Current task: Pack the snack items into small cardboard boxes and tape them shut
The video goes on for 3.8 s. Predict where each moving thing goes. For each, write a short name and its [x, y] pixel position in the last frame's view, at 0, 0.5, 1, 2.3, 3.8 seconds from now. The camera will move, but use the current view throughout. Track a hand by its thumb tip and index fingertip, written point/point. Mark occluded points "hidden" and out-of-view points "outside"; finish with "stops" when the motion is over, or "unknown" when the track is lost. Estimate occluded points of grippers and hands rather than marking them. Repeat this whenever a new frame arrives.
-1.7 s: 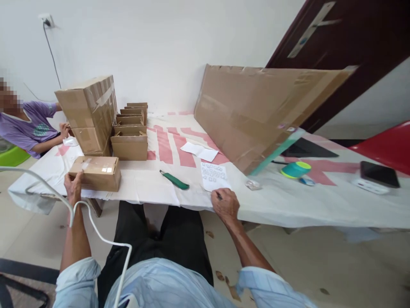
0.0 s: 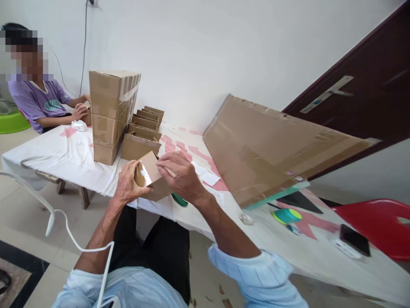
left hand: [152, 190]/[142, 162] [159, 188]/[147, 162] [159, 189]/[148, 162] [158, 188]/[149, 161] [138, 175]/[127, 153]
right hand: [161, 165]/[155, 168] [151, 170]/[149, 171] [150, 169]/[150, 172] [152, 167]/[150, 169] [229, 200]/[225, 201]

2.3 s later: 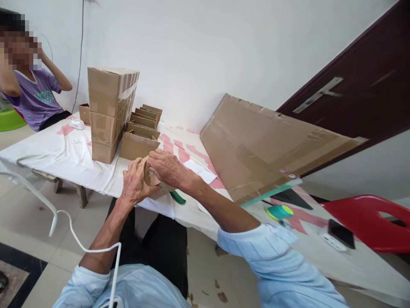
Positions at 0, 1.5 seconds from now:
small taped cardboard box: [155, 180] [146, 168]
left hand: [157, 186]/[148, 159] [137, 174]/[126, 152]
right hand: [151, 165]/[149, 167] [225, 198]/[221, 199]

